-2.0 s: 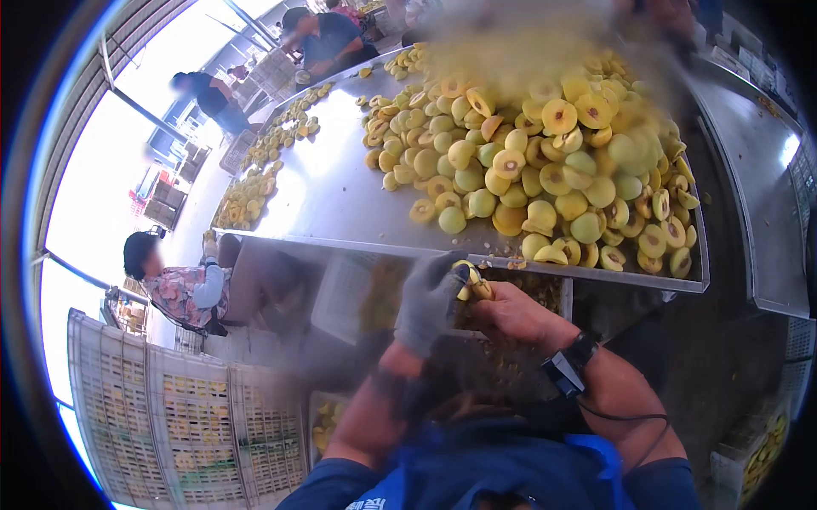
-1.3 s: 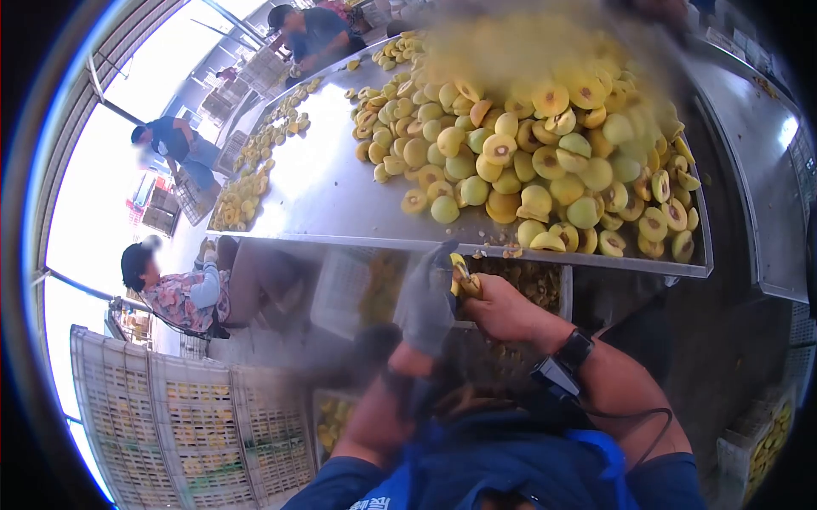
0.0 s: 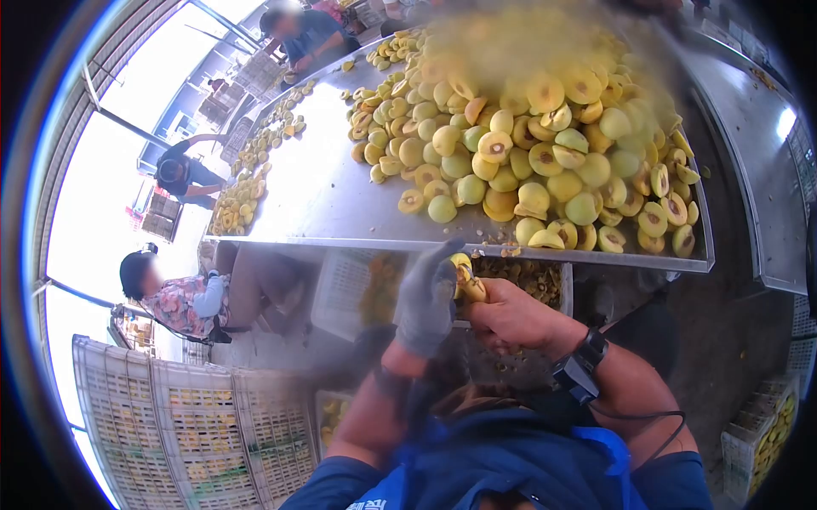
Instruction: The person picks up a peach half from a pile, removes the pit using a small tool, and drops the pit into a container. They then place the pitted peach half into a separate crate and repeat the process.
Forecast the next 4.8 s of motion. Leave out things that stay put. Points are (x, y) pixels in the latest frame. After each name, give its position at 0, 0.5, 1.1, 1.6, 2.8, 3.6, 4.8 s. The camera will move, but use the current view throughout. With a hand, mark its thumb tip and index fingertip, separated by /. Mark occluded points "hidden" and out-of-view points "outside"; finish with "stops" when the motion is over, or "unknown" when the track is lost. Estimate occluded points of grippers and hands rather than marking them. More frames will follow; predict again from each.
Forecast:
wooden-handled pitting tool: (474, 289) (472, 299) (486, 288) (477, 275) (476, 285) (463, 294) (472, 256)
yellow peach half: (461, 270) (467, 278) (372, 269) hidden hidden hidden hidden
green-skinned peach half: (442, 209) (442, 209) (442, 209) (438, 191) (465, 270) (427, 264) hidden
yellow peach half: (411, 201) (411, 201) (411, 201) (411, 201) (411, 201) (411, 201) (435, 223)
left hand: (448, 268)/(454, 243) (451, 260)/(459, 255) (359, 251)/(365, 246) (447, 206)/(429, 185) (453, 255)/(460, 247) (420, 246)/(435, 244) (433, 229)/(430, 210)
right hand: (465, 308)/(461, 306) (459, 314)/(454, 314) (472, 313)/(481, 318) (464, 292)/(473, 294) (474, 301)/(476, 298) (461, 315)/(467, 314) (470, 269)/(479, 262)

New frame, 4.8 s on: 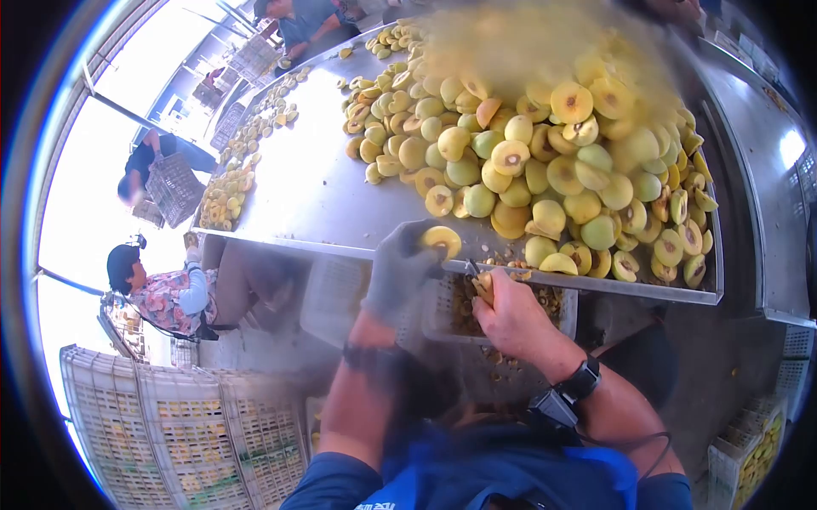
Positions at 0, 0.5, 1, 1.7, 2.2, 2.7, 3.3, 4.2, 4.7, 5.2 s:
wooden-handled pitting tool: (483, 284) (492, 299) (480, 307) (479, 328) (483, 318) (482, 326) (486, 322) (477, 335) (471, 349) (478, 323)
yellow peach half: (440, 242) (478, 287) (463, 295) (456, 315) (466, 310) (462, 314) (463, 320) (472, 312) (457, 313) hidden
left hand: (438, 250)/(435, 227) (470, 294)/(463, 271) (459, 303)/(451, 279) (450, 307)/(457, 284) (454, 309)/(462, 282) (449, 306)/(460, 279) (450, 302)/(470, 290) (457, 294)/(472, 289) (446, 299)/(451, 284) (389, 229)/(374, 214)
right hand: (480, 300)/(489, 290) (494, 320)/(501, 309) (481, 328)/(486, 317) (475, 351)/(467, 349) (484, 337)/(488, 325) (475, 345)/(474, 331) (489, 341)/(499, 326) (472, 361)/(466, 350) (466, 379)/(477, 379) (467, 340)/(477, 338)

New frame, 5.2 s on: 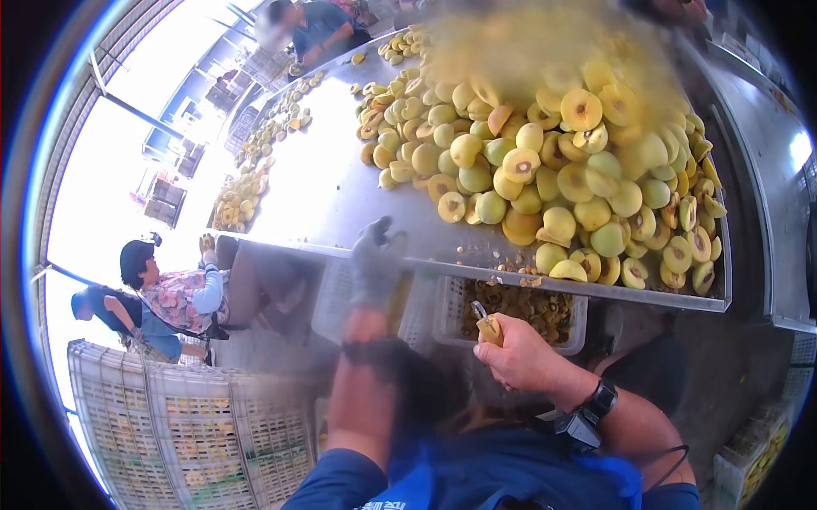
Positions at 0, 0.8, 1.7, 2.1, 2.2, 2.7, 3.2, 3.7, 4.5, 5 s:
wooden-handled pitting tool: (488, 328) (507, 296) (498, 317) (493, 335) (489, 343) (508, 322) (494, 314) (514, 285) (506, 326) (506, 310)
yellow peach half: (451, 207) (486, 278) (483, 304) (487, 311) (490, 318) hidden hidden hidden hidden hidden
yellow peach half: (472, 209) (472, 209) (472, 209) (472, 209) (472, 209) (472, 209) (477, 210) (502, 268) (400, 288) hidden
left hand: (402, 235)/(387, 219) (480, 288)/(475, 265) (472, 307)/(474, 287) (474, 301)/(479, 286) (475, 302)/(481, 287) (376, 263)/(365, 255) (476, 215)/(470, 204) (496, 282)/(495, 260) (400, 291)/(394, 268) (493, 182)/(486, 154)
right hand: (476, 344)/(486, 342) (509, 317)/(517, 305) (499, 340)/(490, 331) (486, 363)/(487, 364) (485, 372)/(493, 372) (491, 346)/(501, 347) (487, 329)/(496, 324) (516, 309)/(525, 299) (496, 350)/(508, 351) (498, 329)/(505, 318)

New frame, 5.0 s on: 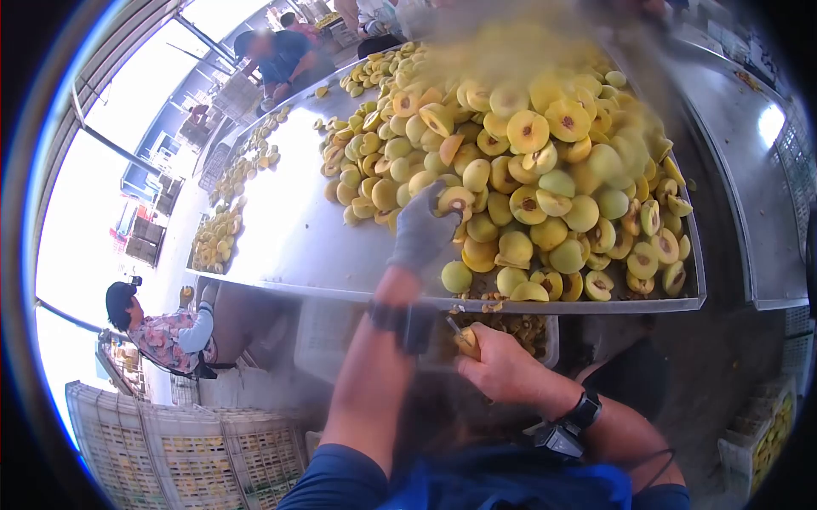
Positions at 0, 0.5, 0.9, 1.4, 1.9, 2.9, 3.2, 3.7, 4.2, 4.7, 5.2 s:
wooden-handled pitting tool: (465, 339) (500, 293) (489, 316) (474, 334) (463, 347) (466, 356) (459, 348) (474, 328) (483, 327) (477, 337) (466, 350)
peach half with pale-centered pit: (454, 203) (459, 296) (460, 326) (448, 329) (451, 334) hidden hidden hidden hidden hidden hidden
large yellow peach half: hidden (440, 243) (440, 243) (440, 243) (440, 243) (440, 243) (438, 234) (446, 310) (441, 332) (445, 341) (441, 344)
left hand: (446, 213)/(437, 186) (457, 307)/(449, 276) (462, 334)/(445, 307) (453, 337)/(436, 312) (432, 324)/(438, 305) (359, 286)/(347, 281) (444, 238)/(424, 222) (423, 322)/(437, 280) (428, 338)/(441, 302) (447, 336)/(441, 319) (430, 324)/(440, 318)
right hand: (458, 358)/(465, 347) (487, 308)/(497, 294) (475, 332)/(482, 323) (472, 358)/(477, 342) (455, 369)/(448, 360) (456, 372)/(466, 371) (451, 366)/(464, 359) (464, 349)/(462, 343) (470, 346)/(472, 332) (464, 353)/(470, 339) (468, 368)/(475, 357)

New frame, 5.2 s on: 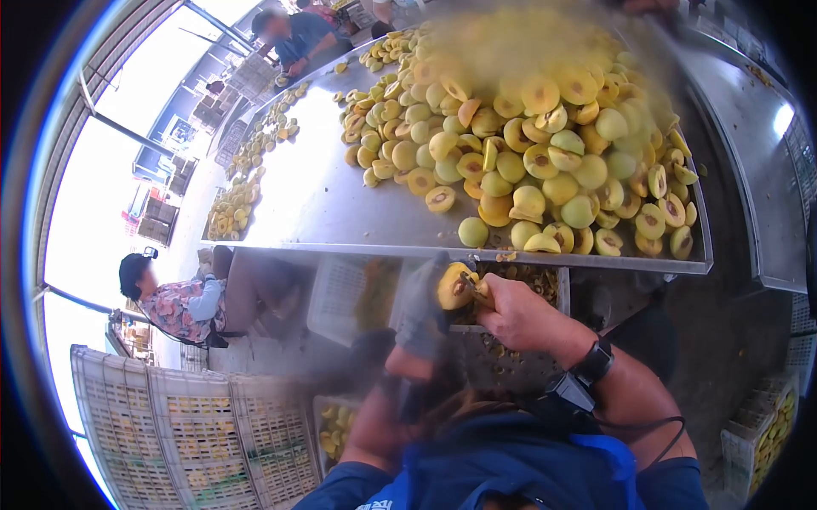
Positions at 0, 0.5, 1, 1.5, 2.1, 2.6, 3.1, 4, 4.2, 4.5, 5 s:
wooden-handled pitting tool: (480, 289) (470, 291) (473, 307) (473, 309) (464, 324) (472, 300) (494, 269) (485, 279) (483, 286) (474, 286) (477, 294)
large yellow peach half: (456, 286) (460, 279) (469, 288) (471, 284) (436, 276) hidden hidden hidden hidden hidden hidden
green-skinned peach half: (474, 232) (474, 232) (474, 232) (474, 232) (474, 232) (474, 232) (449, 227) (465, 265) (463, 269) (461, 272) (468, 273)
left hand: (446, 263)/(455, 260) (446, 267)/(447, 256) (458, 268)/(465, 265) (458, 267)/(462, 263) (426, 263)/(439, 258) (370, 243)/(364, 240) (449, 220)/(457, 211) (461, 257)/(470, 237) (456, 260)/(467, 240) (456, 264)/(452, 241) (455, 261)/(456, 248)
right hand: (482, 307)/(489, 298) (470, 311)/(471, 297) (469, 332)/(466, 334) (459, 329)/(464, 331) (454, 340)/(468, 349) (466, 317)/(469, 318) (482, 285)/(487, 287) (479, 296)/(472, 295) (474, 303)/(469, 302) (470, 306)/(469, 300) (464, 318)/(467, 310)

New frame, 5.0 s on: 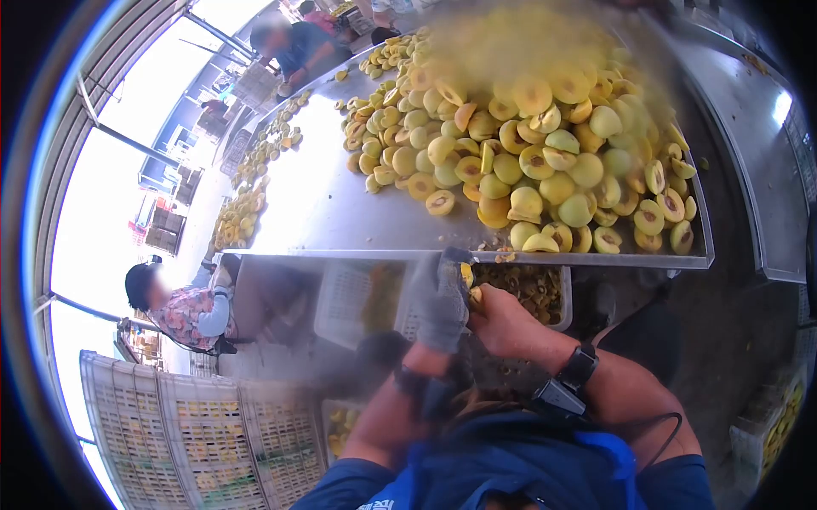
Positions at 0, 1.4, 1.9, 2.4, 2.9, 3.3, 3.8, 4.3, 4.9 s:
wooden-handled pitting tool: (475, 295) (468, 311) (453, 325) (468, 311) (468, 293) (493, 259) (487, 277) (470, 278) (462, 308)
green-skinned peach half: (466, 274) (466, 292) (458, 299) (381, 287) hidden hidden hidden hidden hidden
yellow peach half: (439, 203) (439, 203) (439, 203) (439, 203) (440, 200) (464, 231) (467, 257) (466, 260) (462, 290)
left hand: (453, 263)/(453, 251) (467, 273)/(473, 268) (453, 273)/(467, 281) (362, 268)/(370, 265) (443, 204)/(431, 196) (461, 237)/(457, 218) (461, 265)/(456, 246) (454, 260)/(462, 246) (455, 265)/(465, 265)
right hand: (462, 318)/(466, 311) (462, 334)/(464, 341) (450, 348)/(455, 354) (457, 331)/(467, 335) (459, 307)/(469, 303) (488, 276)/(494, 265) (477, 293)/(466, 285) (473, 304)/(476, 293) (468, 346)/(468, 345)

